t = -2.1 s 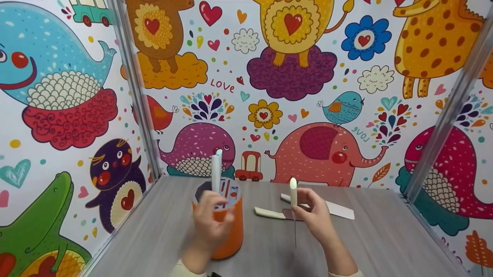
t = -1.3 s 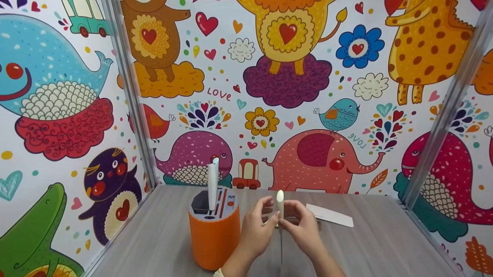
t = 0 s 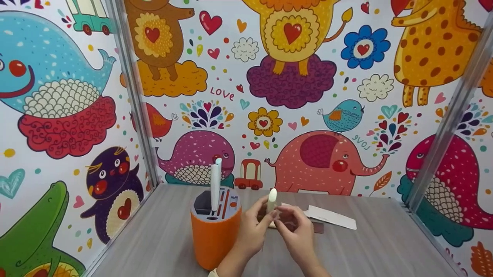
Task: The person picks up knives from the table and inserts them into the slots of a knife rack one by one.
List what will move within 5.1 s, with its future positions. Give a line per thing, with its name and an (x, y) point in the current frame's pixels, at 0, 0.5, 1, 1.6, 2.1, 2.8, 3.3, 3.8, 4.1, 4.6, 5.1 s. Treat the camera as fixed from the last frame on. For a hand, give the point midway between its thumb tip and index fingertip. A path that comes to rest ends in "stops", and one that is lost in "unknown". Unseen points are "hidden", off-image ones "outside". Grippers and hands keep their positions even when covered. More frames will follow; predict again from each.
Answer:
cream-handled pointed knife: (271, 214) (256, 213) (247, 210) (213, 214) (212, 174) (217, 179) (220, 185) (224, 179) stops
left hand: (275, 204) (261, 198) (252, 198) (207, 194) (208, 167) (218, 179) (220, 187) (213, 187) (205, 193) (194, 199) (203, 205)
right hand: (273, 216) (277, 219) (253, 232) (237, 230) stops

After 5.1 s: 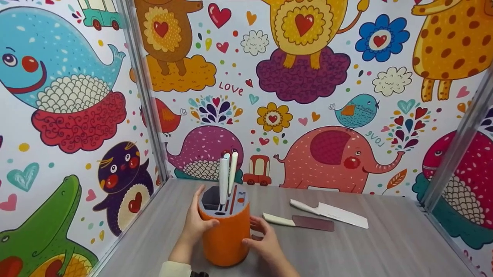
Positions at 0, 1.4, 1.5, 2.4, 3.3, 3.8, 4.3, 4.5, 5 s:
cream-handled cleaver with brown blade: (295, 222) (289, 236) (289, 236) (306, 211) (305, 210) (297, 208) (268, 219) (256, 225) (258, 226)
left hand: (212, 201) (216, 200) (216, 200) (215, 200) (214, 200) (188, 192) (253, 211) (258, 212) (264, 213)
right hand: (245, 229) (281, 240) (279, 239) (302, 212) (305, 205) (298, 203) (268, 219) (257, 226) (257, 224)

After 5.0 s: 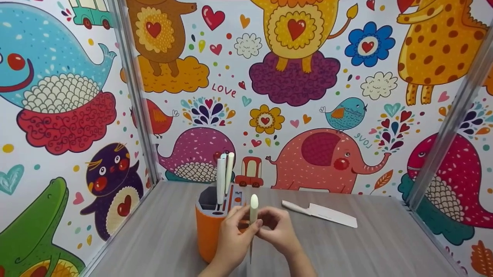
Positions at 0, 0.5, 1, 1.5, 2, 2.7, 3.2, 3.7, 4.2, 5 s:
cream-handled cleaver with brown blade: (253, 226) (251, 226) (259, 232) (254, 228) (251, 228) (237, 185) (234, 178) (222, 174) (231, 177) (232, 178)
left hand: (258, 214) (258, 214) (267, 221) (261, 219) (258, 220) (245, 177) (241, 170) (227, 167) (233, 175) (222, 186)
right hand: (251, 225) (252, 223) (264, 218) (257, 220) (243, 230) (236, 226) stops

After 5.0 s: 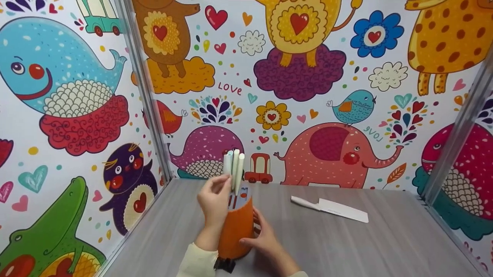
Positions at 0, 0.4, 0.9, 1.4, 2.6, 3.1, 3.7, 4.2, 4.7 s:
white cleaver: (325, 206) (325, 206) (325, 206) (325, 206) (322, 204) (318, 213) (310, 220) (300, 206) (303, 203)
left hand: (229, 182) (217, 204) (218, 212) stops
right hand: (244, 221) (245, 220) (248, 221) (288, 213) (300, 213) (300, 221) (289, 222) (291, 204) (301, 193)

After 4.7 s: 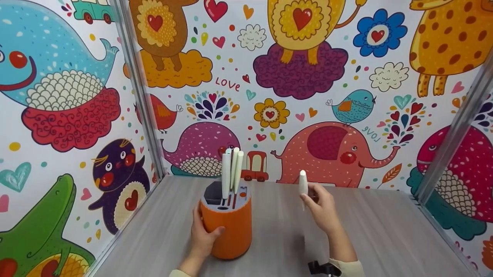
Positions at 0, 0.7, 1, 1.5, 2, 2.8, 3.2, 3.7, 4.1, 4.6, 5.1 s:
white cleaver: (304, 205) (298, 204) (291, 208) (284, 212) (275, 212) (272, 210) (265, 212) (250, 188) (228, 173) (229, 167) (232, 174)
left hand: (213, 212) (247, 202) (270, 190) (281, 195) (278, 195) (276, 194) (270, 201) (255, 176) (228, 160) (229, 152) (235, 160)
right hand: (300, 194) (291, 195) (284, 198) (275, 202) (268, 205) (272, 202) (278, 199) (254, 210) (244, 219) stops

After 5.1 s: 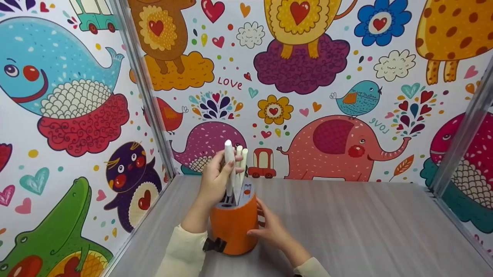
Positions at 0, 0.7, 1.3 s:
white cleaver: (231, 172) (234, 185) (234, 184)
left hand: (236, 159) (238, 174) (237, 177)

